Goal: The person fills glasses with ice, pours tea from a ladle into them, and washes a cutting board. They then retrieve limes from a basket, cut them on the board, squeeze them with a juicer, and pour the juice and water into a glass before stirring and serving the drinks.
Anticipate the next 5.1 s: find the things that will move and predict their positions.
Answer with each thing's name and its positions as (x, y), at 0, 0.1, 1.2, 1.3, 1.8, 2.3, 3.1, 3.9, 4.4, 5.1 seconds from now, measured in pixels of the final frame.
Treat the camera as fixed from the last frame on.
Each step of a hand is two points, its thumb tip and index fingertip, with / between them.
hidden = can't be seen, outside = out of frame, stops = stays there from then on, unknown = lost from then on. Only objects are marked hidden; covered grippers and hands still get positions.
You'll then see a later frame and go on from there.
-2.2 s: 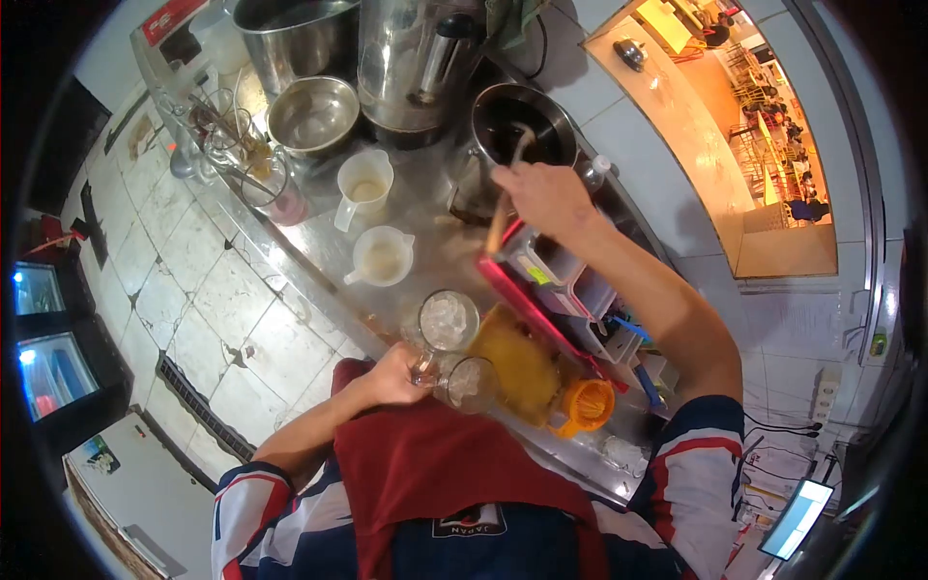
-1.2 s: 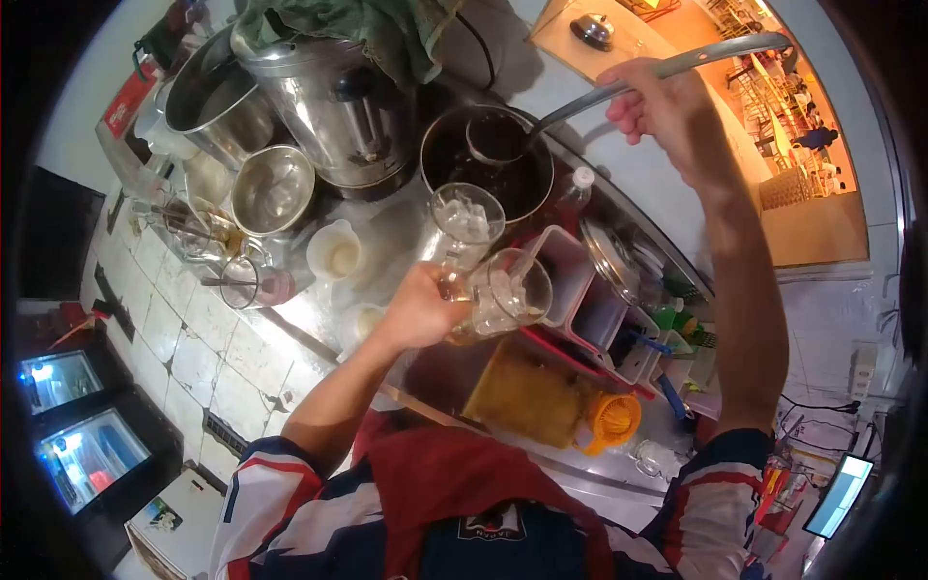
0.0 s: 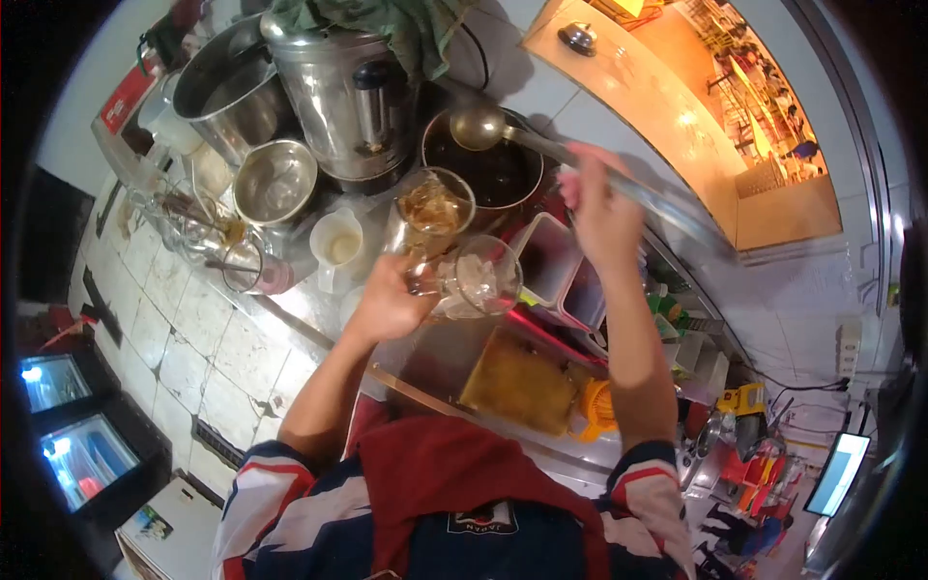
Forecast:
long steel ladle: (573, 157) (547, 172) (575, 83) (580, 87) (547, 224) (521, 276) (430, 261) (434, 250) stops
glass mug with ice: (429, 215) (408, 214) (393, 174) (393, 171) (382, 176) (361, 175) (384, 324) (457, 322) stops
glass mug with ice: (476, 278) (467, 268) (458, 202) (458, 199) (450, 218) (440, 259) (430, 398) (456, 372) stops
left hand: (437, 291)/(425, 290) (430, 287)/(422, 287) (427, 226)/(423, 232) (428, 224)/(422, 229) (413, 236)/(421, 229) (405, 248)/(405, 250) (352, 413)/(354, 384) (434, 361)/(424, 367) (385, 445)/(381, 423) (134, 248)/(141, 250)
right hand: (587, 159)/(573, 151) (541, 155)/(533, 147) (585, 60)/(569, 72) (597, 56)/(579, 72) (576, 249)/(561, 223) (525, 358)/(527, 353) (431, 311)/(433, 288) (520, 464)/(522, 454) (616, 450)/(626, 451) (631, 440)/(635, 438)

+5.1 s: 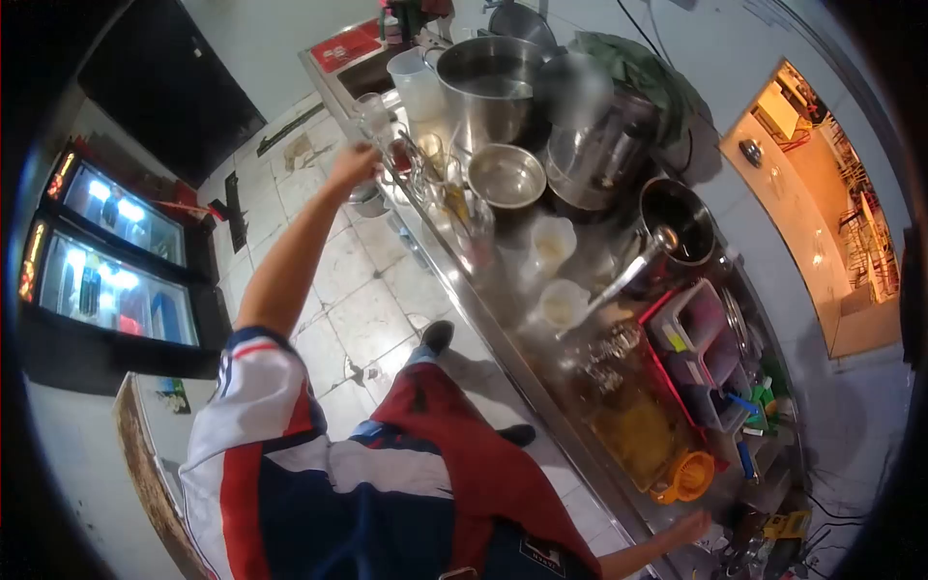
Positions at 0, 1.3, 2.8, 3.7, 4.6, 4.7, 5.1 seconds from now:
large translucent plastic pitcher: (418, 90) (480, 57) (586, 292) (611, 453) stops
left hand: (378, 151)/(379, 158) (308, 65)/(335, 66) (542, 242)/(585, 285) (457, 361)/(457, 371) (462, 349)/(459, 363) stops
right hand: (700, 511)/(701, 514) (421, 29)/(437, 24) (653, 396)/(610, 412) (637, 486)/(618, 507) stops

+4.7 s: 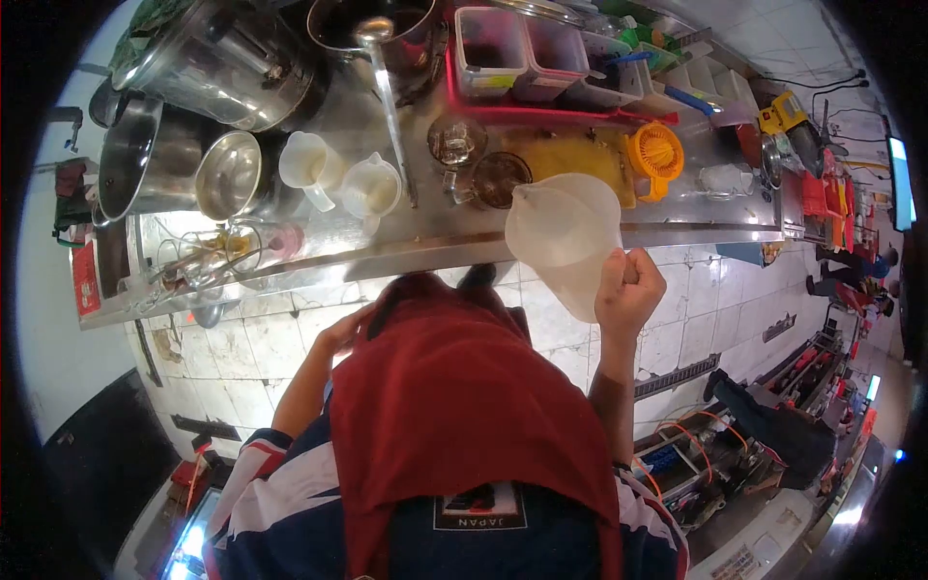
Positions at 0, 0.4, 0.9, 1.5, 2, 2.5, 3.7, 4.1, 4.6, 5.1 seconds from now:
glass mug with ice: (455, 144) (455, 144) (455, 144) (455, 144) (455, 144) (455, 144) (455, 144) (455, 144) (425, 144) (428, 138)
glass mug with ice: (497, 180) (497, 180) (497, 180) (497, 180) (497, 180) (497, 180) (497, 180) (497, 180) (460, 177) (466, 153)
large translucent plastic pitcher: (566, 239) (566, 237) (562, 213) (543, 195) (541, 193) (539, 196) (299, 212) stops
small plastic measuring cup: (371, 188) (371, 188) (371, 188) (371, 188) (371, 188) (362, 180) (322, 121) stops
orange citrus juicer: (655, 154) (655, 154) (655, 154) (655, 154) (655, 154) (655, 154) (655, 154) (655, 154) (656, 150) (676, 155)
left hand: (374, 306)/(390, 311) (371, 303)/(387, 310) (367, 304)/(380, 308) (365, 303)/(377, 305) (385, 286)/(395, 283) (370, 209)/(357, 213) (250, 226)/(241, 218) (467, 206)/(449, 179) (432, 195)/(431, 187) (458, 179)/(451, 173)
right hand: (614, 250)/(623, 280) (617, 248)/(626, 280) (631, 223)/(639, 260) (606, 183)/(626, 222) (605, 178)/(626, 220) (604, 179)/(620, 216) (352, 217)/(361, 225) (489, 280)/(495, 272) (658, 190)/(663, 195) (676, 207)/(690, 196)

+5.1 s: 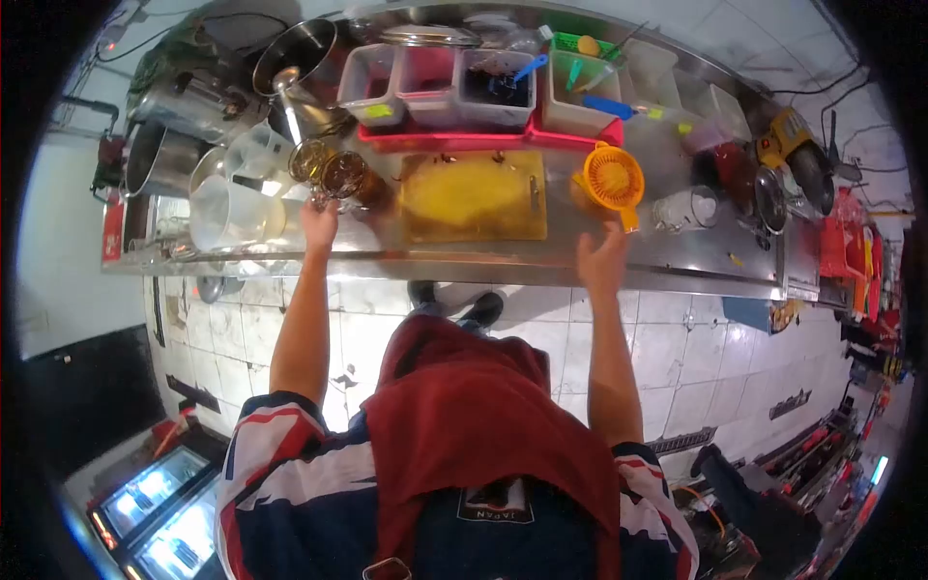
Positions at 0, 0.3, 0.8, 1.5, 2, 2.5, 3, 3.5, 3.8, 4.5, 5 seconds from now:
yellow cutting board: (473, 196) (473, 196) (475, 200) (257, 323) (109, 301) (119, 254) (146, 207) (146, 194) (145, 211) (140, 210) (147, 203)
left hand: (335, 199)/(332, 194) (366, 225)/(355, 224) (422, 203)/(389, 216) (167, 340)/(158, 307) (87, 314)/(86, 307) (84, 214)/(78, 207) (88, 194)/(92, 194) (120, 206)/(127, 202) (138, 190)/(146, 185) (128, 192)/(135, 182) (144, 213)/(146, 208)
right hand: (586, 236)/(610, 224) (537, 219)/(557, 208) (538, 193)/(551, 205) (383, 373)/(403, 318) (111, 315)/(112, 299) (111, 269)/(115, 261) (134, 216)/(140, 209) (131, 204)/(135, 202) (122, 222)/(127, 216) (120, 217)/(123, 211) (119, 212)/(122, 206)

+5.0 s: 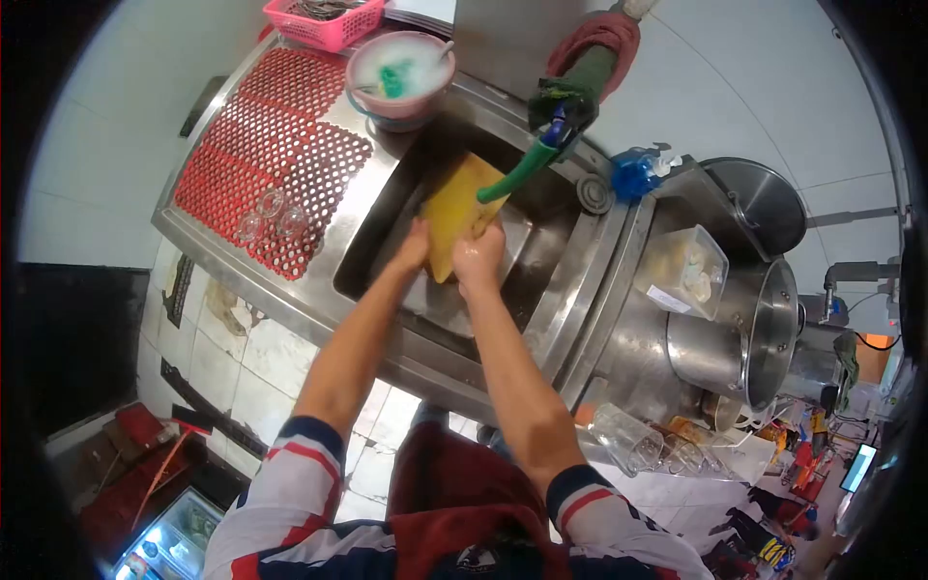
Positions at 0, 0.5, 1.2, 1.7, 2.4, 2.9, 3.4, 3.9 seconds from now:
yellow cutting board: (461, 213) (515, 258) (506, 350) (719, 509) (724, 529) (757, 447) stops
left hand: (435, 223)/(426, 207) (420, 202)/(444, 198) (580, 154)/(631, 109) (588, 91)/(587, 51) (658, 455)/(649, 442) (686, 489)/(673, 484) (674, 513)/(658, 510) (631, 504)/(621, 502)
right hand: (465, 219)/(476, 207) (548, 307)/(553, 290) (582, 455)/(594, 424) (711, 579)/(726, 575) (732, 548)/(735, 546) (774, 464)/(773, 459) (704, 512)/(701, 506) (672, 479)/(668, 473)

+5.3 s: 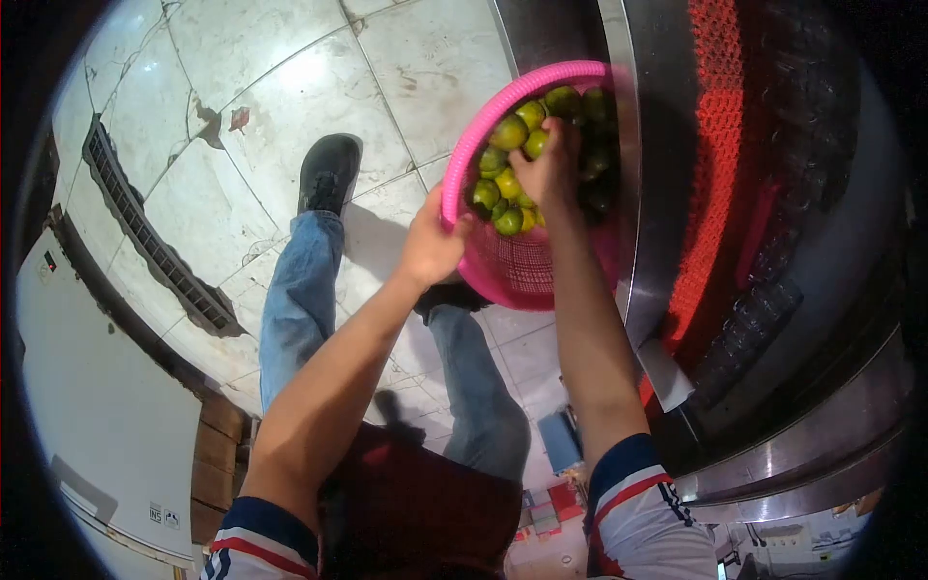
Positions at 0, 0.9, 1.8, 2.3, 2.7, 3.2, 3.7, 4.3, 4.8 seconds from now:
yellow cutting board: (767, 455) (767, 455) (767, 455) (767, 455) (767, 455) (767, 455) (761, 466) (751, 480) (751, 480)
pink basket of limes: (534, 186) (536, 183) (540, 177) (556, 174) hidden hidden hidden hidden hidden
yellow-green lime: (538, 144) (519, 176) (552, 135) (511, 305) (600, 361) (681, 413) (731, 446) stops
dark green lime: hidden (524, 132) (540, 213) (547, 264) outside (766, 535) (847, 460) (847, 460) hidden
green lime: hidden hidden hidden hidden hidden (789, 441) (811, 428) stops
blue-handled knife: (775, 484) (775, 484) (775, 484) (775, 484) (775, 484) (775, 484) (775, 484) (764, 494) (779, 511)
left hand: (468, 215)/(462, 180) (474, 217)/(463, 176) (485, 218)/(480, 172) (466, 195)/(504, 195) (515, 307)/(522, 283) outside/(727, 560) (764, 481)/(801, 447) (794, 458)/(819, 431) (834, 402)/(852, 375)
right hand: (514, 154)/(548, 114) (543, 136)/(517, 124) (570, 80)/(580, 97) (545, 282)/(524, 261) (579, 572)/(585, 540) (775, 496)/(796, 480) (728, 497)/(739, 485) (780, 485)/(779, 476) (761, 528)/(759, 519)

